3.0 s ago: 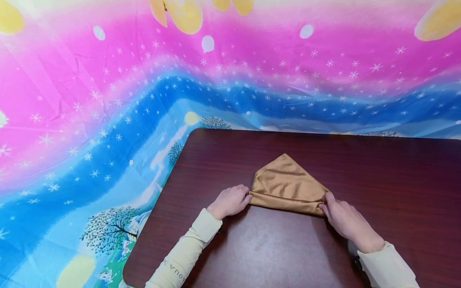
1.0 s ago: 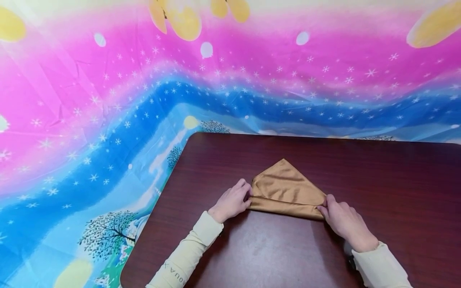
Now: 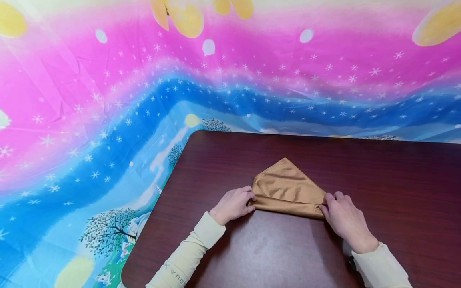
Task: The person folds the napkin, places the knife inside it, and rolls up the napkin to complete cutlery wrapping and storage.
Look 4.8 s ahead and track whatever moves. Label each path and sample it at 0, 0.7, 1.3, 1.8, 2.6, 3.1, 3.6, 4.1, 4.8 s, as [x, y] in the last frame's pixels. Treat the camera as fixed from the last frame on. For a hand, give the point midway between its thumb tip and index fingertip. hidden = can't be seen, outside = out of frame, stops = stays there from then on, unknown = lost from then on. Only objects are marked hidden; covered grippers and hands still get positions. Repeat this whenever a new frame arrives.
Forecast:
left hand: [258, 205] [257, 205] [257, 208] [257, 205] [256, 202] [254, 200] [252, 199] [253, 198] [254, 194]

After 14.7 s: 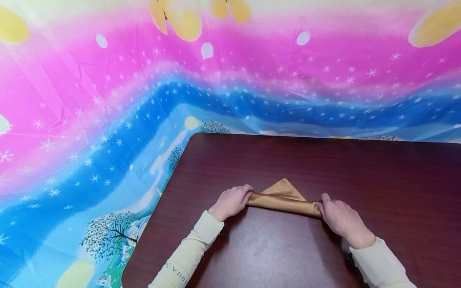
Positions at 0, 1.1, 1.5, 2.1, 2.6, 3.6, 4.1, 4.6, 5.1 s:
right hand: [325, 208] [326, 206] [324, 205] [325, 213] [323, 217] [323, 213] [323, 211] [324, 208] [324, 205]

